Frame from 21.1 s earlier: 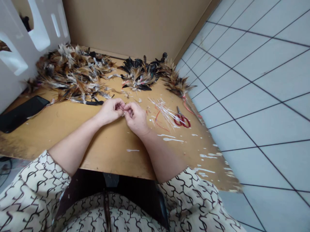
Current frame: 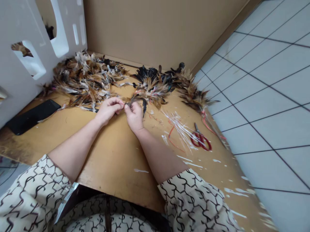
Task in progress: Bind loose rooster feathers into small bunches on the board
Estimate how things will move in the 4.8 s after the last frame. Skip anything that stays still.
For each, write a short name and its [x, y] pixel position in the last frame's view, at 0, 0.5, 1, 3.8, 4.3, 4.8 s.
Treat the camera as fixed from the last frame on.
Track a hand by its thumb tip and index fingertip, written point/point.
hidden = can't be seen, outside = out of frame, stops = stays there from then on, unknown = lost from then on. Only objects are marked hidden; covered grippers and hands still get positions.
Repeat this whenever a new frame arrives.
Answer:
left hand: [123, 106]/[123, 106] [125, 101]/[120, 107] [125, 110]/[122, 107] [123, 117]/[126, 117] [126, 111]/[124, 110] [125, 108]/[124, 106]

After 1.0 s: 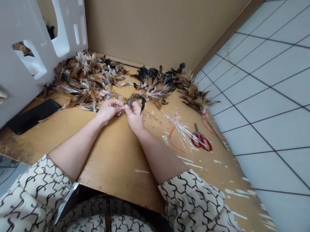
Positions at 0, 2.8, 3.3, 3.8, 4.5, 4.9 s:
left hand: [125, 110]/[123, 107] [123, 117]/[126, 117] [126, 112]/[124, 110] [126, 108]/[125, 106] [126, 110]/[123, 110] [126, 107]/[124, 109]

